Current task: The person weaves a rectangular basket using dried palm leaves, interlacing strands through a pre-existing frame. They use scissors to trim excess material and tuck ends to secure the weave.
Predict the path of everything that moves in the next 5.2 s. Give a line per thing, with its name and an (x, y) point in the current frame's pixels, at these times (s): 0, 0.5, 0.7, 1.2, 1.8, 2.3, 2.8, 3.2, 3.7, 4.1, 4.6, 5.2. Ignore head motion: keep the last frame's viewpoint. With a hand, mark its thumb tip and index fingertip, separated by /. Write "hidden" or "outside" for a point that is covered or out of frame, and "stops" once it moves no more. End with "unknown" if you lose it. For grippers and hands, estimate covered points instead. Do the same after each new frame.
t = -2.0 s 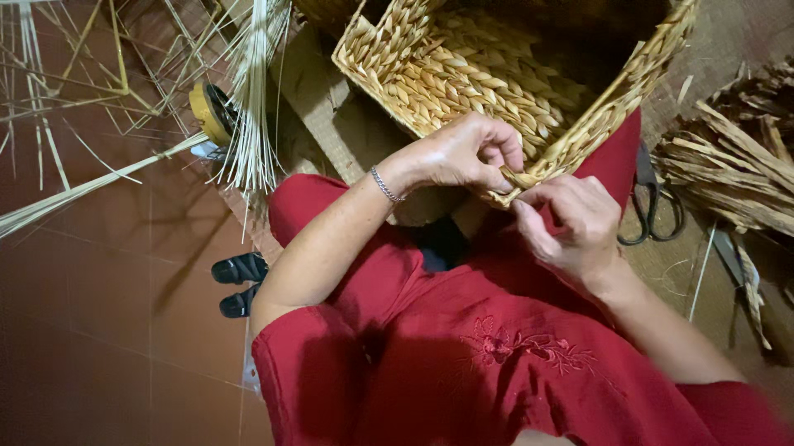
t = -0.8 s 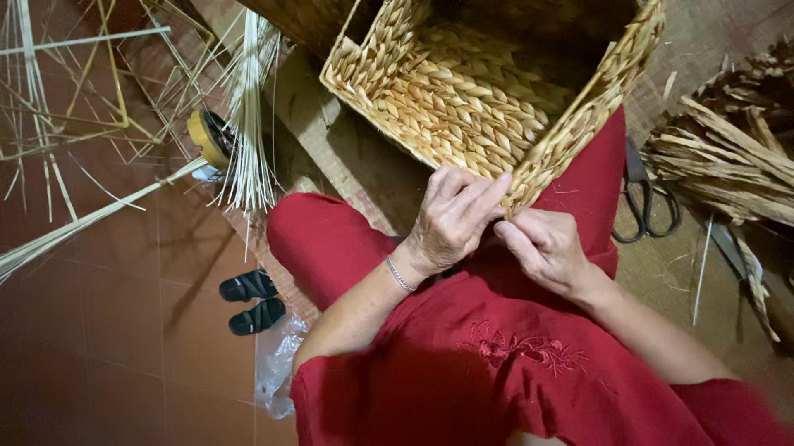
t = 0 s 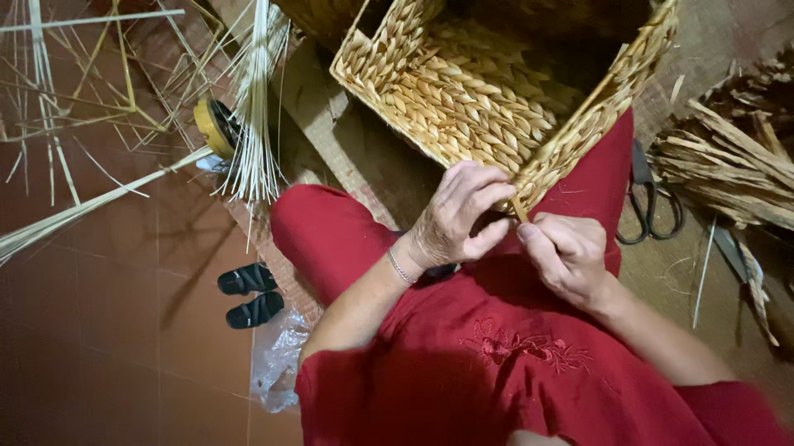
left hand: (508, 215)/(506, 184) (495, 182)/(493, 160) (494, 182)/(505, 154) (489, 189)/(489, 177) (498, 176)/(515, 165) (503, 181)/(515, 172) (501, 187)/(518, 172) (498, 186)/(500, 178) (502, 208)/(503, 187) (499, 208)/(503, 191) (502, 203)/(502, 184) (489, 202)/(514, 182)
right hand: (521, 227)/(534, 244) (524, 198)/(533, 159) (521, 194)/(526, 162) (516, 203)/(528, 163) (510, 218)/(516, 202) (512, 207)/(517, 200) (510, 206)/(520, 202) (511, 205)/(524, 201) (511, 206)/(527, 198) (516, 202)/(527, 200) (529, 212)/(542, 207) (527, 212)/(535, 213)

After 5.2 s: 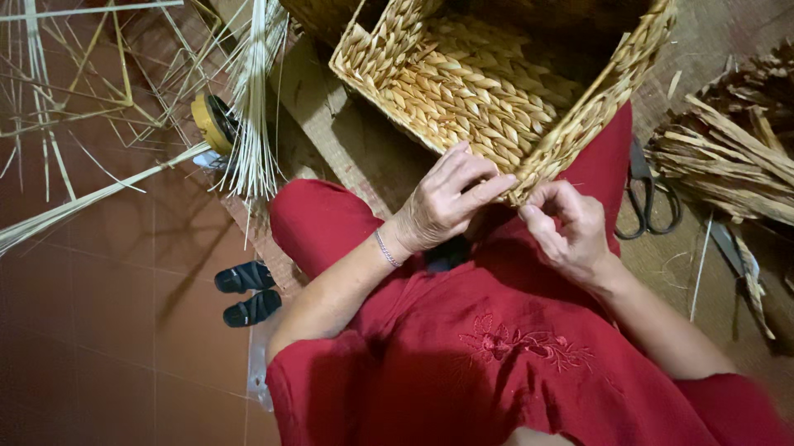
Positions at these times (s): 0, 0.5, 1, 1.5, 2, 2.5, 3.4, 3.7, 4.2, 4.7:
rectangular woven basket: (501, 73) (499, 70) (497, 79) (502, 67) (510, 50) (540, 39) (536, 38) (533, 38) (535, 45) (530, 55)
black metal scissors: (644, 185) (644, 185) (644, 185) (647, 173) (638, 188) (660, 218) (640, 166) (657, 157) (713, 132) (687, 118)
left hand: (487, 196)/(513, 175) (490, 196)/(508, 168) (490, 200)/(506, 181) (500, 195)/(505, 172) (527, 174)/(522, 149) (630, 140)/(637, 120) (629, 134)/(637, 112) (629, 139)/(635, 116) (647, 144)/(624, 149) (381, 71)/(339, 60)
right hand: (525, 207)/(534, 208) (512, 204)/(517, 212) (499, 216)/(514, 227) (637, 188)/(652, 184) (631, 212)/(654, 197) (622, 231)/(679, 186) (590, 178)/(671, 134) (624, 177)/(652, 135) (697, 122)/(696, 108) (672, 97)/(681, 91)

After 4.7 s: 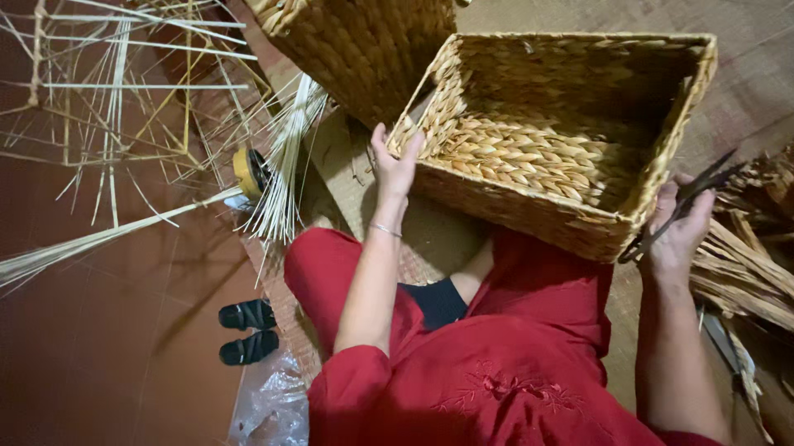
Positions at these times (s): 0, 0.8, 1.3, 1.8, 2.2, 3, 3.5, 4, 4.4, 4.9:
rectangular woven basket: (546, 134) (496, 174) (423, 179) (425, 198) (438, 192) stops
black metal scissors: (682, 204) (638, 154) (513, 151) (540, 139) (467, 165) (401, 138) (404, 135) (412, 137) (477, 117) (549, 123)
left hand: (417, 132)/(382, 119) (346, 252)/(324, 217) (307, 269)/(286, 242) (315, 254)/(295, 241) (360, 162)/(363, 161) (355, 160)/(360, 159) (348, 159)/(359, 160) (358, 161)/(363, 162) (356, 168)/(361, 173) (310, 196)/(300, 191)
right hand: (668, 184)/(677, 181) (620, 182)/(618, 187) (517, 157)/(512, 166) (533, 160)/(535, 156) (469, 179)/(456, 146) (417, 153)/(404, 143) (412, 150)/(408, 141) (424, 143)/(446, 134) (477, 136)/(474, 121) (536, 138)/(544, 118)

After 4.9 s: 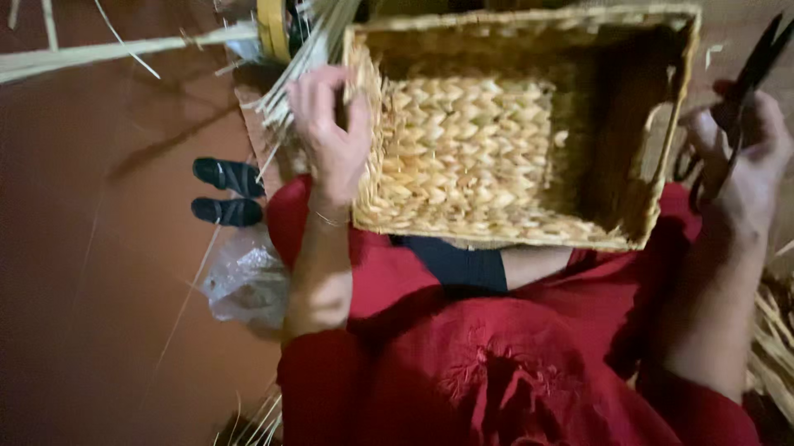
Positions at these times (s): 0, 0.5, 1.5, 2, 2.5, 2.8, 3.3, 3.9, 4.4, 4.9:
rectangular woven basket: (515, 131) (532, 130) (518, 115) (518, 114) (517, 116) (520, 112) (500, 113) (485, 112) (476, 109) (469, 113)
black metal scissors: (734, 111) hidden hidden hidden (720, 149) (703, 174) (707, 185) (713, 201) (691, 197) (677, 190)
left hand: (363, 89)/(352, 77) (358, 121)/(360, 113) (415, 214)/(407, 194) (444, 213)/(439, 208) (459, 186)/(451, 190) (462, 183)/(456, 187) (457, 195)/(456, 194) (462, 191)/(455, 191) (588, 185)/(586, 179) (589, 202)/(588, 198)
right hand: (696, 121)/(721, 95) (705, 146)/(707, 123) (685, 148)/(674, 152) (682, 138)/(674, 147) (686, 153)/(679, 158) (665, 205)/(665, 206) (738, 231)/(720, 247) (688, 202)/(709, 180) (672, 198)/(694, 175) (657, 194)/(680, 169)

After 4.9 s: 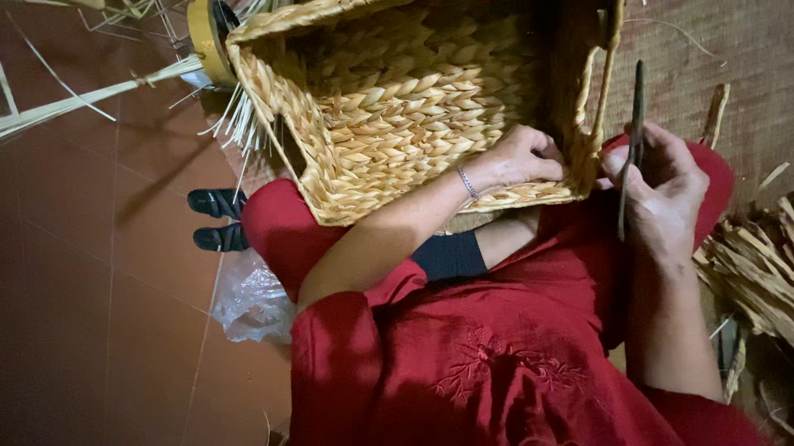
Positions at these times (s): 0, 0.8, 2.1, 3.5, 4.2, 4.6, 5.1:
rectangular woven basket: (432, 102) (427, 88) (433, 95) (471, 42) (482, 71) (488, 64) (480, 78)
black metal scissors: (634, 149) (610, 133) (602, 140) (691, 80) (672, 131) (677, 125) (684, 160)
left hand: (558, 173)/(558, 169) (580, 22)/(579, 11) (588, 11)/(580, 18) (314, 172)/(259, 129) (323, 184)/(289, 152) (318, 178)/(294, 151) (401, 158)/(397, 153)
right hand: (614, 156)/(636, 126) (591, 147)/(617, 118) (585, 153)/(610, 123) (694, 86)/(681, 75) (634, 135)/(655, 111) (641, 131)/(652, 119) (632, 171)/(683, 128)

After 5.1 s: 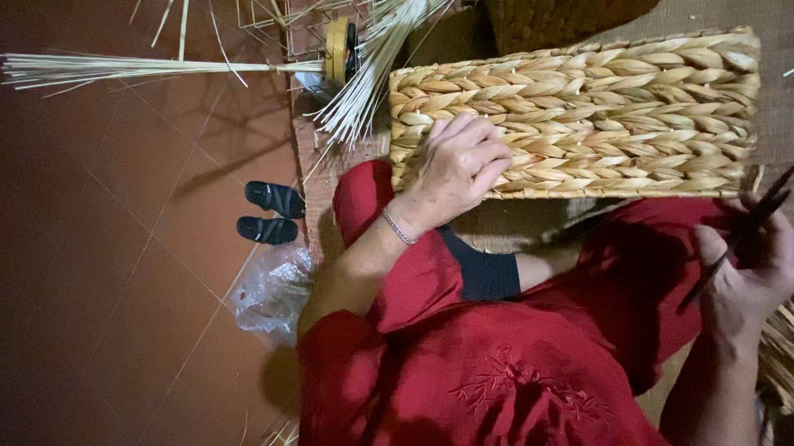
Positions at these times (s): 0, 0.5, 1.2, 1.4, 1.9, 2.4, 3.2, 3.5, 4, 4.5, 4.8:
rectangular woven basket: (577, 121) (577, 121) (579, 123) (579, 123) (585, 122) (563, 120) (545, 126) (554, 142) (568, 114) (571, 126) (551, 120)
black metal scissors: (747, 229) (663, 237) (603, 201) (700, 182) (763, 199) (756, 153) outside outside stops
left hand: (506, 167)/(504, 161) (503, 162)/(501, 156) (453, 130)/(445, 140) (388, 112)/(361, 88) (410, 121)/(405, 105) (405, 117)/(398, 113) (391, 112)/(384, 94) (397, 139)/(398, 129) (391, 196)/(391, 161) (419, 170)/(407, 135) (422, 189)/(401, 145)
right hand: (700, 227)/(751, 200) (623, 258)/(677, 205) (604, 243)/(606, 180) (661, 228)/(694, 178) (701, 201)/(728, 167) (715, 164)/(745, 135) (746, 143)/(761, 130) (701, 146)/(716, 102) (694, 222)/(717, 171) (704, 190)/(712, 132) (645, 194)/(680, 134)

